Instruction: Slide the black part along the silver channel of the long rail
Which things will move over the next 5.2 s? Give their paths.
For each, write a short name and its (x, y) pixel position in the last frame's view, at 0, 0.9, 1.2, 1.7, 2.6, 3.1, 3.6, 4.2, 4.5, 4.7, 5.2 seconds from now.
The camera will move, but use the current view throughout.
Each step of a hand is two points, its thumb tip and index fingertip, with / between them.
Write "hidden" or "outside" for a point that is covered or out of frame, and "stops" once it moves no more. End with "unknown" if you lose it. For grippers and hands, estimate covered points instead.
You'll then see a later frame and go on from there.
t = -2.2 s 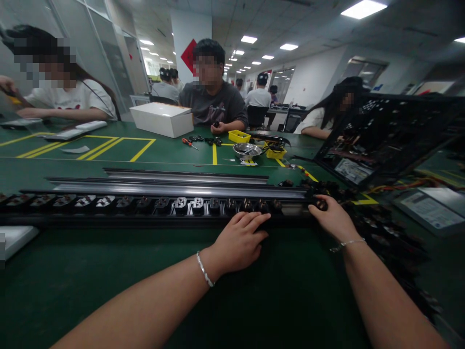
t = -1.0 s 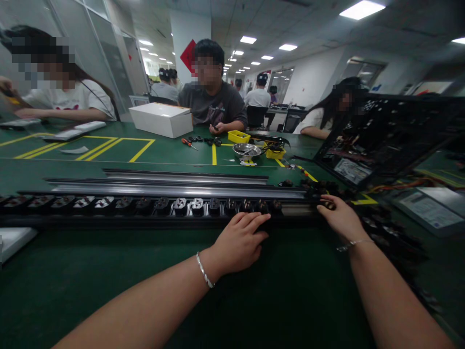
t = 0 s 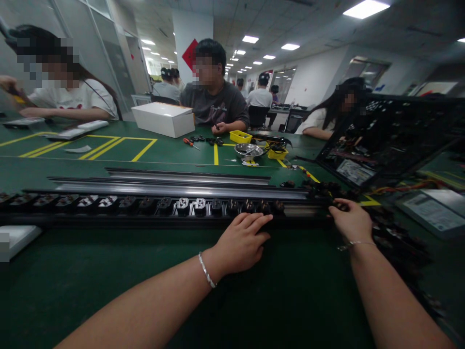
black socket module: (279, 206) (279, 206) (279, 206) (284, 207) (286, 206) (287, 206) (290, 206) (293, 205) (294, 205) (296, 204) (299, 205)
left hand: (263, 249)/(270, 239) (263, 249)/(272, 236) (258, 244)/(269, 228) (255, 249)/(263, 226) (255, 247)/(263, 228) (255, 245)/(262, 227) (254, 246)/(263, 227) (254, 250)/(264, 230) (254, 247)/(264, 230) stops
right hand: (330, 207)/(333, 203) (336, 219)/(331, 209) (338, 214)/(333, 202) (274, 205)/(277, 197) (277, 206)/(280, 195) (280, 206)/(282, 196) (284, 206)/(285, 196) (286, 206)/(288, 198) (288, 206)/(289, 195) (291, 206)/(291, 195) (292, 206)/(293, 197)

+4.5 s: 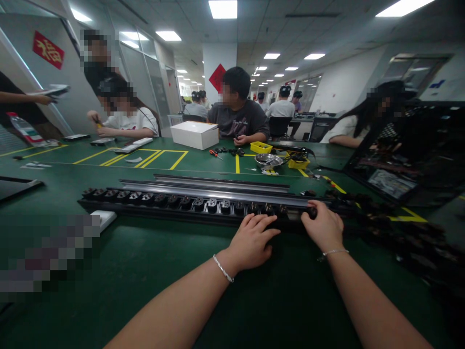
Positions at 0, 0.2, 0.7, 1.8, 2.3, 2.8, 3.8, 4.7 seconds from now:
black socket module: (312, 212) (314, 212) (317, 212) (327, 214) (331, 215) (337, 215) (349, 217) (360, 218)
right hand: (306, 213)/(308, 203) (309, 213)/(311, 203) (311, 214)/(313, 205) (316, 213)/(322, 210) (319, 212)/(328, 209) (323, 214)/(336, 211) (336, 213)/(343, 212) (347, 214)/(353, 213)

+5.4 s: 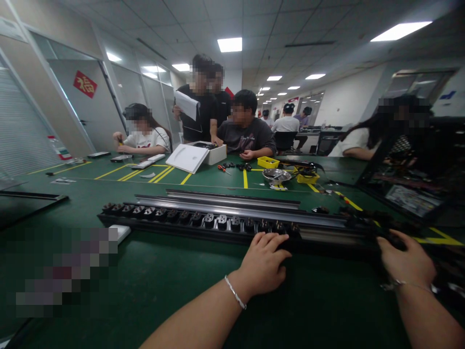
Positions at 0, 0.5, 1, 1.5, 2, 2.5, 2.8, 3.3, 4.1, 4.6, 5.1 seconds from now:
black socket module: (396, 241) (401, 241) (395, 241) (409, 245) hidden hidden hidden hidden hidden hidden hidden
right hand: (379, 235)/(387, 233) (384, 236)/(395, 232) (383, 236)/(386, 233) (402, 239)/(410, 238) (404, 239)/(415, 229) (291, 230)/(292, 223) (289, 228)/(293, 223) (290, 228)/(294, 223) (293, 228)/(296, 221) (293, 228)/(296, 221) (291, 230)/(290, 217)

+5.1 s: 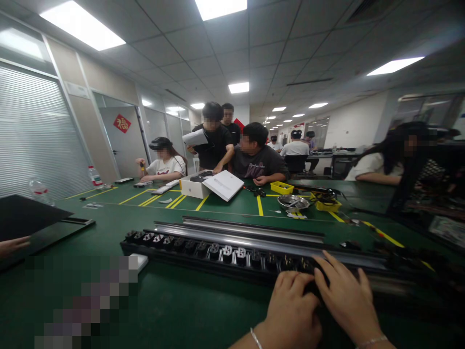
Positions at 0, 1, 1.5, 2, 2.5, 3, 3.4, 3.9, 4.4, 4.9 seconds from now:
black socket module: (323, 269) (328, 270) (327, 271) (328, 270) (328, 270) (329, 270) (329, 270) (334, 271) (338, 271) (340, 271)
right hand: (319, 270)/(315, 254) (321, 269)/(322, 262) (321, 268)/(321, 262) (321, 267)/(322, 263) (321, 266)/(322, 262) (323, 267)/(323, 262) (324, 267)/(325, 256) (330, 267)/(329, 257) (333, 268)/(334, 257) (334, 269)/(336, 258)

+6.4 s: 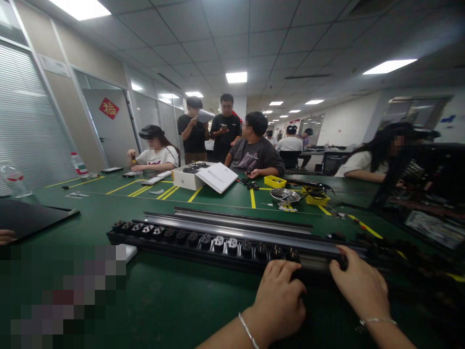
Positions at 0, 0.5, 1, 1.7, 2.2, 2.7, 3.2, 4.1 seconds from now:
black socket module: (341, 262) (343, 261) (346, 261) (354, 262) (365, 264) (374, 264) (382, 266) (400, 270)
right hand: (337, 258)/(338, 248) (338, 258)/(339, 248) (343, 259)/(343, 248) (349, 259)/(349, 249) (360, 260)/(361, 252) (368, 261)/(370, 255) (376, 261)/(379, 256) (389, 262)/(396, 261)

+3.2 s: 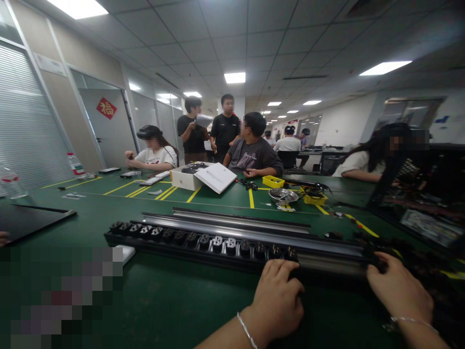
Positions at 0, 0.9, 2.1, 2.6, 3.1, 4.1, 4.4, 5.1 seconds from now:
black socket module: (379, 265) (396, 268) hidden hidden hidden hidden hidden hidden
left hand: (302, 301)/(304, 292) (302, 300)/(303, 292) (302, 300)/(304, 294) (301, 301)/(303, 293) (300, 300)/(304, 293) (288, 292)/(298, 276) stops
right hand: (373, 260)/(375, 255) (385, 260)/(391, 259) unknown

